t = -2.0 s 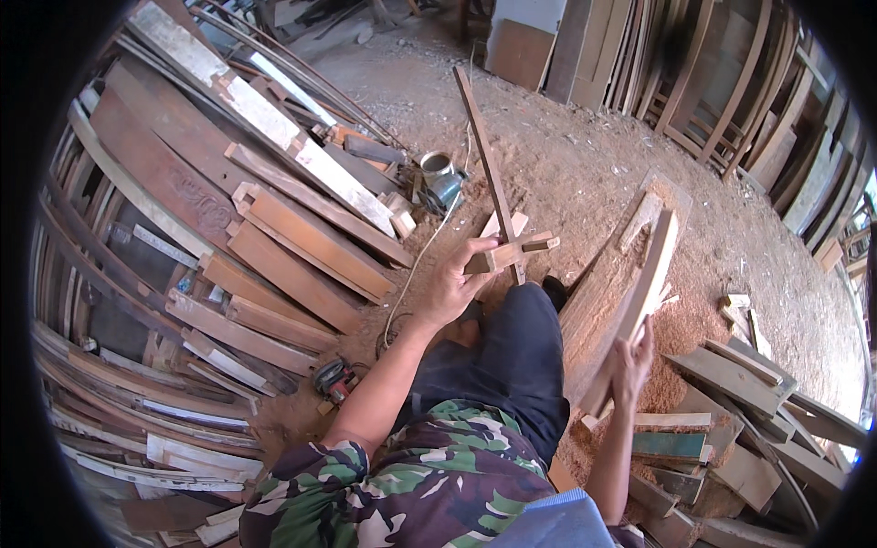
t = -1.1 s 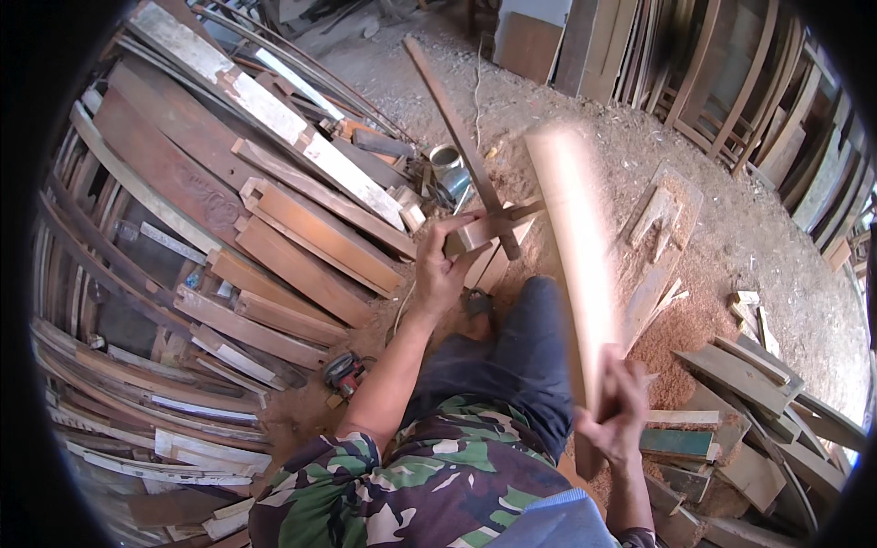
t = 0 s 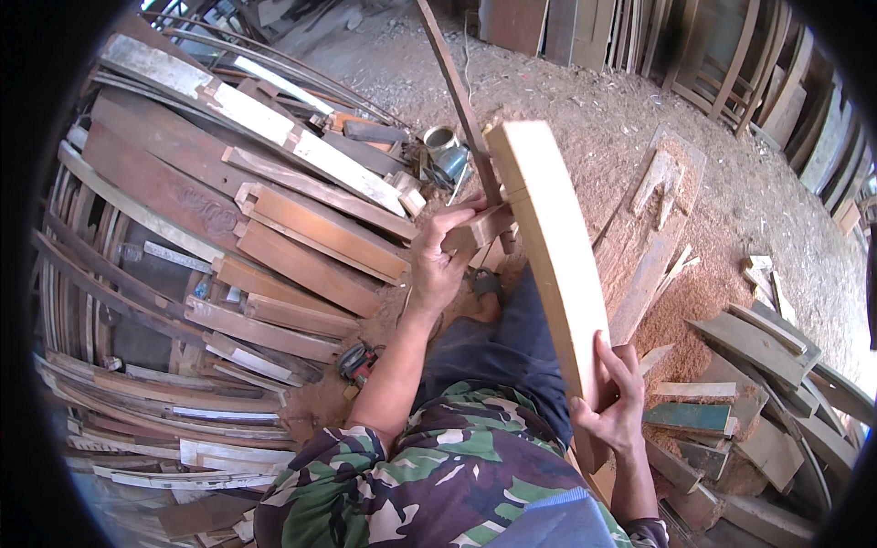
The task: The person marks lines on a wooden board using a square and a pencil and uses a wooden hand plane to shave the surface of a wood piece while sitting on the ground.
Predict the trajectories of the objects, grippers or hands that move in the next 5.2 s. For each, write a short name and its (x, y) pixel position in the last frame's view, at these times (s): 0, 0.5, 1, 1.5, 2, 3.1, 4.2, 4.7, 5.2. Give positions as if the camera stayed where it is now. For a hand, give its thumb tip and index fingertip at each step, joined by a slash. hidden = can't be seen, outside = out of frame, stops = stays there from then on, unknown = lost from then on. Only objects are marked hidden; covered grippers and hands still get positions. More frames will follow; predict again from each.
wooden marking gauge: (488, 223) (482, 228) (456, 218) (490, 228) (637, 337) (686, 348) (693, 242) (701, 234) (702, 221)
curved pale wood piece: (562, 281) (576, 296) (649, 293) (651, 285) (673, 278) (647, 284) (652, 287) (658, 283) (657, 283)
left hand: (487, 239)/(468, 213) (476, 244)/(458, 223) (439, 226)/(419, 215) (463, 231)/(446, 212) (625, 320)/(640, 293) (646, 302)/(646, 258) (652, 303)/(654, 257) stops
right hand: (574, 405)/(601, 335) (587, 383)/(609, 319) (641, 313)/(660, 300) (630, 300)/(660, 291) (609, 400)/(656, 306) (683, 340)/(697, 332) (688, 238)/(698, 238) (695, 231)/(708, 231) (697, 216)/(707, 220)

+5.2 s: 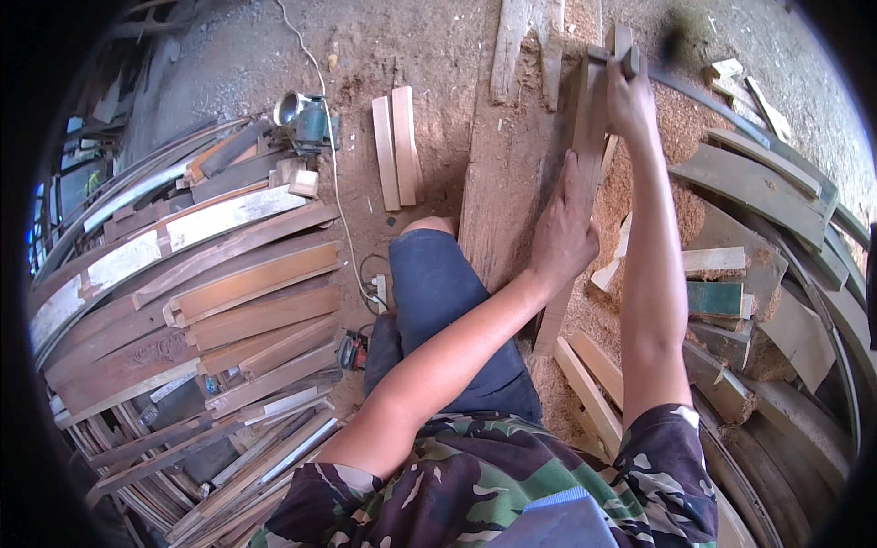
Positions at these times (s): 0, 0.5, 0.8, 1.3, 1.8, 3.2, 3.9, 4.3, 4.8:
wooden marking gauge: (623, 62) (614, 109) (621, 64) (614, 106) (663, 79) (571, 337) (574, 341) (584, 321) (577, 295)
curved pale wood piece: (581, 192) (576, 194) (578, 187) (574, 196) (575, 195) (575, 211) (576, 221) (577, 218) (563, 212)
left hand: (584, 218)/(563, 152) (581, 220)/(556, 154) (584, 218)/(561, 154) (582, 217)/(555, 153) (586, 203)/(558, 146) (597, 194)/(560, 154) (591, 179)/(561, 155) (587, 163)/(562, 136) (566, 165)/(539, 136)
right hand: (612, 59)/(632, 54) (602, 105)/(624, 90) (608, 66)/(631, 56) (600, 102)/(624, 86) (654, 71)/(664, 75) (556, 345)/(590, 315) (567, 345)/(589, 318) (573, 326)/(604, 298) (565, 309)/(593, 275)

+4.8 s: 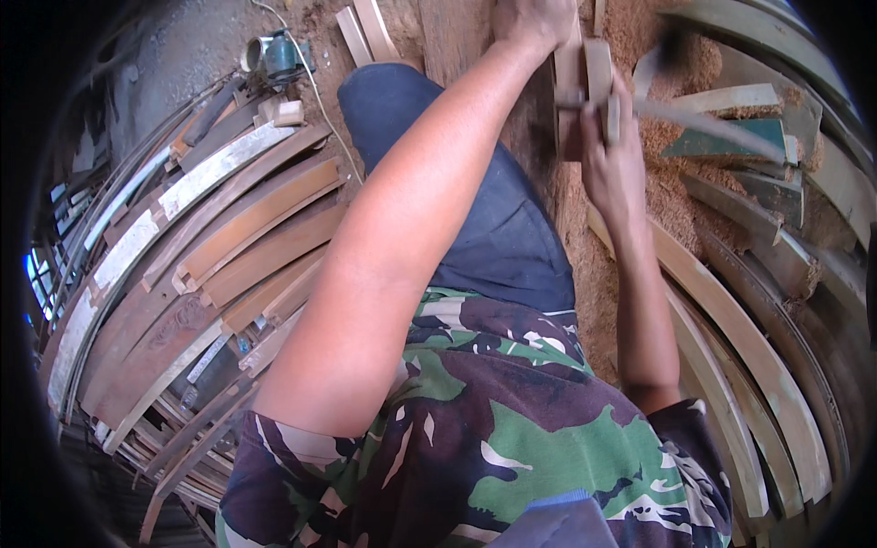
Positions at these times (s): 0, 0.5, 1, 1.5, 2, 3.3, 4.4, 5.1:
wooden marking gauge: (600, 96) (606, 137) (610, 154) (617, 90) (605, 161) (661, 178) outside outside
curved pale wood piece: (567, 38) (574, 50) (585, 52) (585, 50) (575, 56) (572, 29) hidden hidden
right hand: (589, 111)/(614, 74) (595, 144)/(625, 108) (595, 158)/(617, 123) (606, 105)/(627, 78) (584, 165)/(620, 124) (660, 189)/(675, 168) (580, 0)/outside outside

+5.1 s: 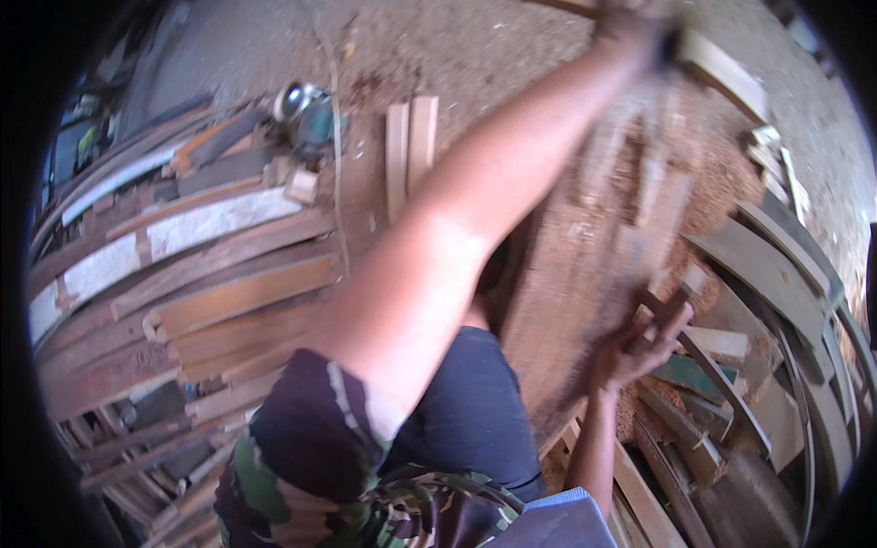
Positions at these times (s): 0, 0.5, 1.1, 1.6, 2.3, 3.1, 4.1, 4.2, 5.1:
wooden marking gauge: (669, 310) (690, 335) (730, 356) (694, 325) (673, 414) (671, 393) (701, 227) (723, 203) (711, 201)
curved pale wood piece: (658, 38) (650, 22) stops
curved pale wood piece: (422, 144) (422, 144) (430, 156) (378, 195) (621, 413) (618, 347) (638, 343) (650, 342) (639, 349)
left hand: (684, 56)/(687, 12) (454, 190)/(441, 188) (440, 204)/(420, 196) (385, 246)/(393, 241) (606, 407)/(601, 393) (594, 363)/(584, 321) (625, 332)/(628, 272) stops
right hand: (649, 314)/(690, 306) (662, 344)/(696, 347) (697, 353)/(732, 376) (671, 325)/(703, 319) (662, 414)/(691, 407) (658, 396)/(691, 380) (695, 229)/(705, 213) (716, 208)/(732, 191) (703, 201)/(713, 194)

